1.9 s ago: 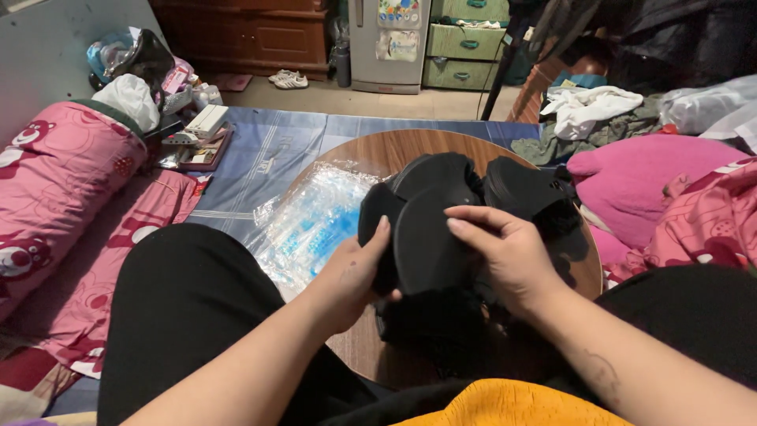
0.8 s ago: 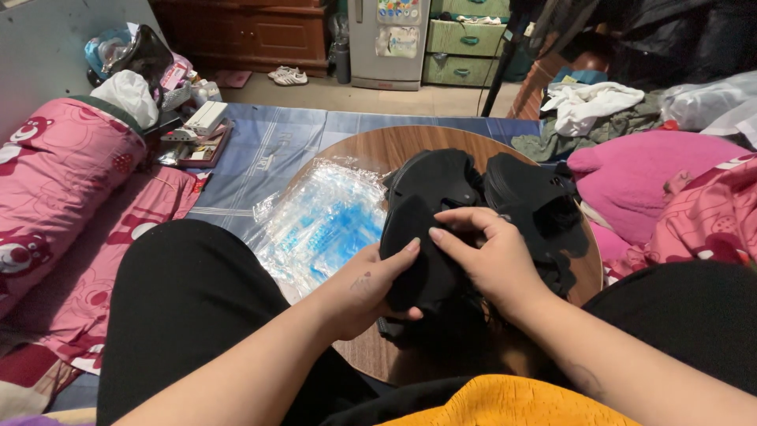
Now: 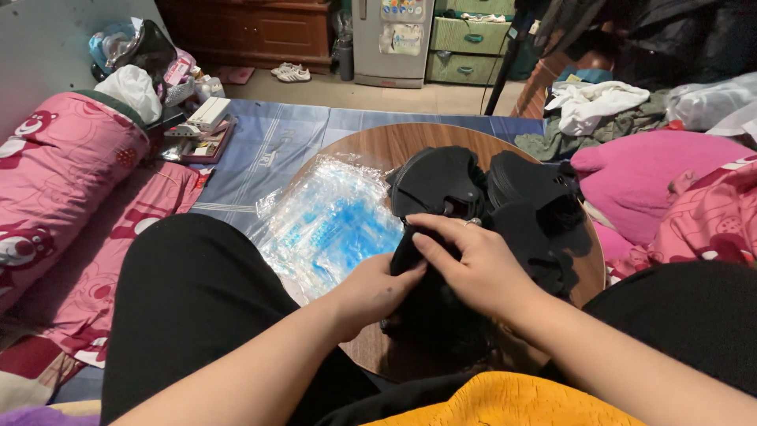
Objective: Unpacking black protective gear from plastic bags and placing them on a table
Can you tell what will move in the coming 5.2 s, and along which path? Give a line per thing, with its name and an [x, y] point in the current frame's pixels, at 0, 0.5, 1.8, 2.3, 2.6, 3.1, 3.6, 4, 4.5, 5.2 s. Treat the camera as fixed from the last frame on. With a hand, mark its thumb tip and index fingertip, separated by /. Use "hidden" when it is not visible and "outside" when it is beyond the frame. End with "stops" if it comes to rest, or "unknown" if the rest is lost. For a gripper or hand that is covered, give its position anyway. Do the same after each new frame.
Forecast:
stack of black face masks: [421, 266] [422, 268] [402, 224] [375, 219] [371, 215] [367, 215] [378, 229] [390, 242] [419, 249] [420, 256]
black face mask: hidden hidden hidden [420, 285] [433, 283] [446, 270] [447, 233] [426, 239] hidden hidden
left hand: [431, 270]/[423, 280] [420, 277]/[426, 269] [373, 195]/[381, 227] [354, 193]/[370, 231] [356, 194]/[370, 231] [351, 193]/[364, 227] [363, 201]/[376, 232] [378, 194]/[413, 231] [426, 218]/[421, 241] [424, 229]/[421, 256]
right hand: [418, 234]/[407, 214] [417, 229]/[407, 220] [448, 236]/[450, 222] [431, 298]/[449, 252] [441, 284]/[454, 246] [468, 237]/[472, 240] [461, 216]/[473, 197] [436, 240]/[439, 203] [432, 244]/[432, 208] [434, 236]/[430, 214]

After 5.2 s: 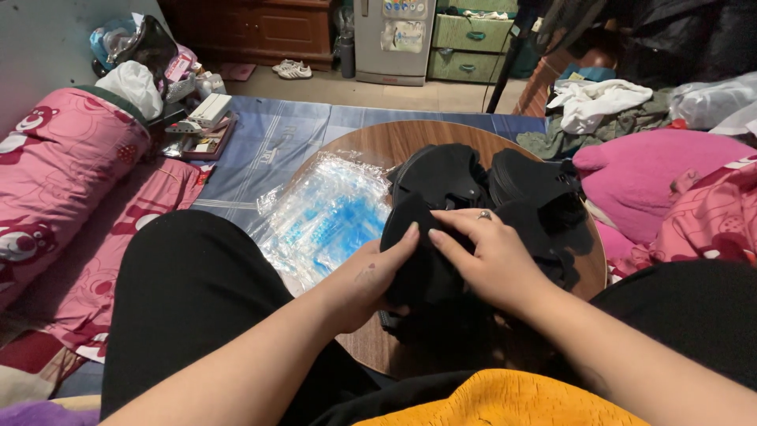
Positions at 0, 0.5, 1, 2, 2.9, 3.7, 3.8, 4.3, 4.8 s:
stack of black face masks: [421, 254] [427, 270] [424, 254] [375, 217] [370, 218] [414, 254] [425, 253] stops
black face mask: hidden hidden hidden [426, 288] [451, 236] [431, 248] hidden hidden hidden
left hand: [426, 227]/[422, 254] [441, 261]/[424, 285] [433, 231]/[422, 263] [358, 200]/[369, 236] [361, 198]/[371, 231] [380, 193]/[426, 228] [390, 194]/[433, 229] [431, 225]/[433, 249] [432, 238]/[427, 263]
right hand: [436, 234]/[432, 212] [436, 241]/[417, 217] [430, 261]/[436, 219] [443, 287]/[459, 263] [471, 208]/[476, 216] [431, 230]/[444, 211] [431, 230]/[442, 208] [432, 230]/[438, 206] [441, 227]/[436, 196]

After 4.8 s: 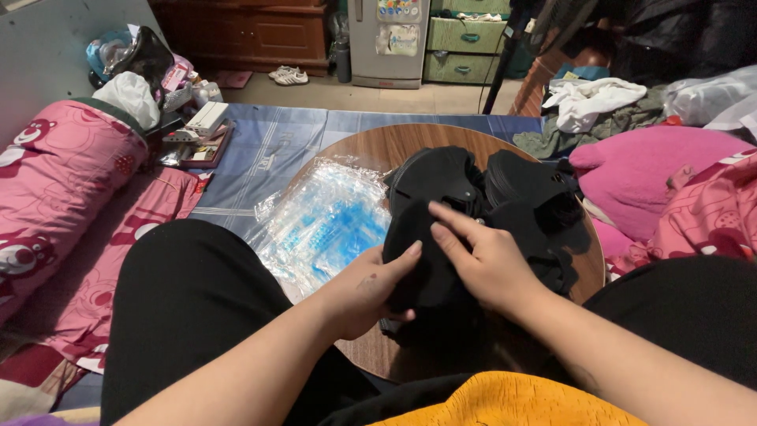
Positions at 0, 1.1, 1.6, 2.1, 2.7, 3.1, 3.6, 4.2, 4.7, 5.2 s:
stack of black face masks: [423, 258] [399, 227] [361, 219] [354, 218] [392, 251] [418, 255] [425, 256] [421, 244] [427, 260] [439, 265]
black face mask: hidden hidden [416, 290] [439, 270] [425, 246] [426, 249] hidden hidden hidden hidden
left hand: [427, 241]/[424, 266] [372, 198]/[378, 229] [343, 198]/[356, 231] [333, 198]/[349, 230] [400, 200]/[417, 241] [378, 192]/[421, 234] [427, 230]/[422, 250] [415, 208]/[415, 237] [430, 236]/[422, 258] [367, 228]/[360, 245]
right hand: [437, 230]/[431, 199] [438, 247]/[445, 227] [431, 293]/[455, 253] [454, 253]/[461, 245] [442, 218]/[442, 209] [436, 221]/[438, 210] [438, 221]/[436, 205] [450, 262]/[449, 233] [448, 250]/[444, 221] [455, 232]/[452, 233]

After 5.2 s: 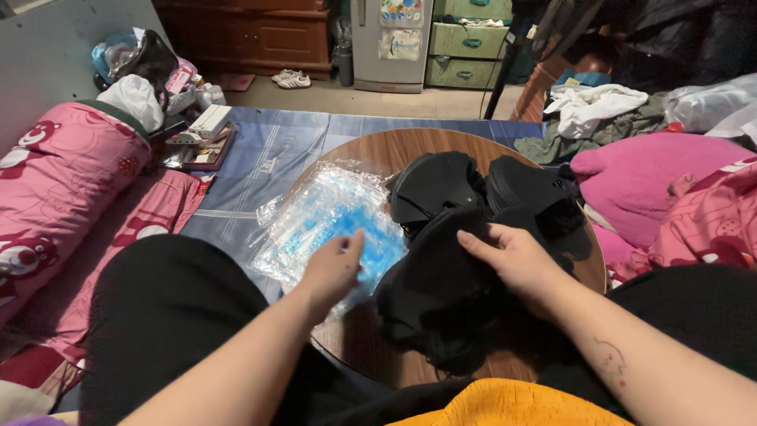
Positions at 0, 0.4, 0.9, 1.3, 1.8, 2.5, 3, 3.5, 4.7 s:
stack of black face masks: [440, 270] [437, 269] [434, 269] [433, 270] [435, 271] [480, 241] [471, 252] [466, 253] [447, 271]
clear plastic bag: [329, 227] [329, 227] [339, 229] [339, 229] [336, 213] [438, 224] [424, 229] [420, 233] [410, 225]
left hand: [369, 232]/[361, 250] [329, 265]/[318, 252] [314, 267]/[309, 264] [310, 268]/[308, 264] [298, 207]/[290, 215] [398, 237]/[405, 238] [384, 220]/[392, 209] [393, 229]/[396, 216] [339, 207]/[348, 222]
right hand: [455, 238]/[452, 238] [451, 241]/[449, 243] [451, 243]/[450, 246] [449, 245]/[448, 248] [447, 247]/[445, 246] [491, 209]/[469, 213] [472, 219]/[465, 220] [470, 223]/[463, 223] [451, 246]/[449, 244]

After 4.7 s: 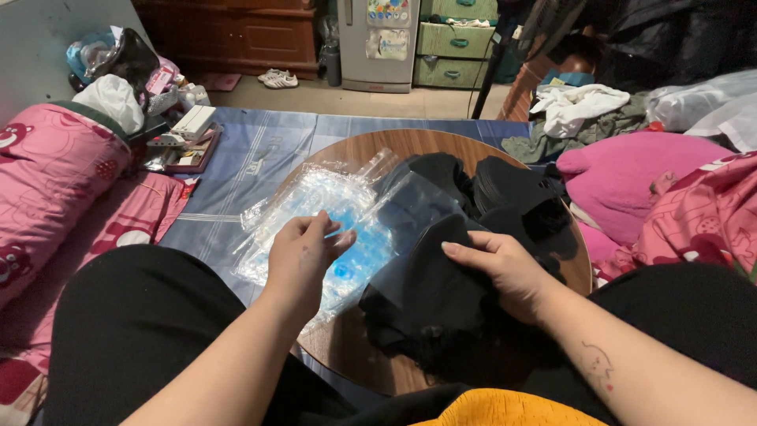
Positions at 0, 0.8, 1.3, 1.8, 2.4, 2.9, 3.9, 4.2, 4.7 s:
stack of black face masks: [435, 275] [449, 269] [451, 276] [434, 271] [414, 278] [413, 282] [415, 280] [418, 280] [434, 279]
clear plastic bag: [390, 237] [395, 251] [391, 267] [403, 212] [401, 214] [403, 218] [405, 216] stops
left hand: [323, 212]/[334, 227] [387, 257]/[370, 233] [372, 239]/[369, 248] [329, 200]/[360, 207] [388, 226]/[398, 227] [398, 231]/[405, 241] [396, 229]/[406, 229] [395, 229]/[406, 226] [404, 232]/[418, 220]
right hand: [439, 249]/[437, 247] [446, 242]/[443, 240] [444, 251]/[439, 246] [443, 240]/[448, 245] [417, 288]/[402, 236] [416, 295]/[403, 240] [417, 284]/[409, 237] [415, 286]/[413, 243] [427, 237]/[420, 239]

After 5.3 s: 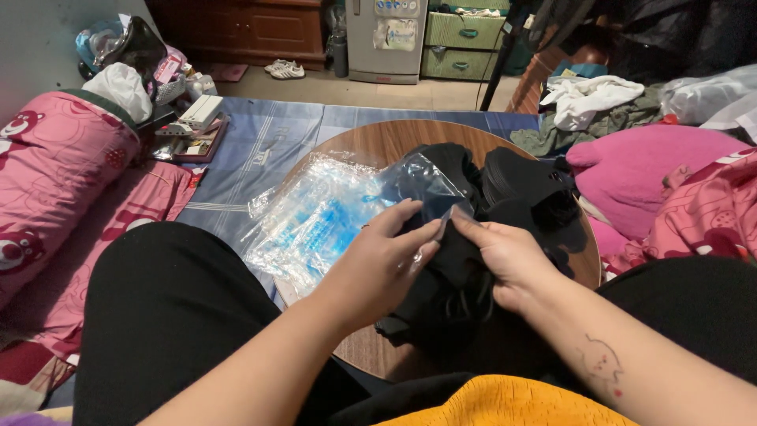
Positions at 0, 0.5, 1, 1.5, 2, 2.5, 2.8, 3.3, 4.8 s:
stack of black face masks: [450, 266] [440, 258] [440, 247] [449, 256] [421, 238] [451, 244] [434, 251] [428, 245] [445, 272]
clear plastic bag: [408, 201] [408, 211] [426, 216] [435, 221] [441, 232] [467, 249] [454, 259] [435, 249] [445, 260]
left hand: [428, 245]/[444, 221] [414, 227]/[420, 209] [420, 222]/[430, 208] [451, 243]/[463, 223] [481, 272]/[497, 249] [406, 224]/[407, 219] [401, 220]/[398, 234] [405, 216]/[406, 227] [441, 243]/[418, 241]
right hand: [447, 218]/[447, 230] [439, 222]/[441, 225] [432, 213]/[434, 215] [440, 217]/[436, 220] [469, 220]/[463, 231] [446, 223]/[453, 211] [442, 242]/[447, 224] [460, 259]/[471, 209] [459, 205]/[450, 211]

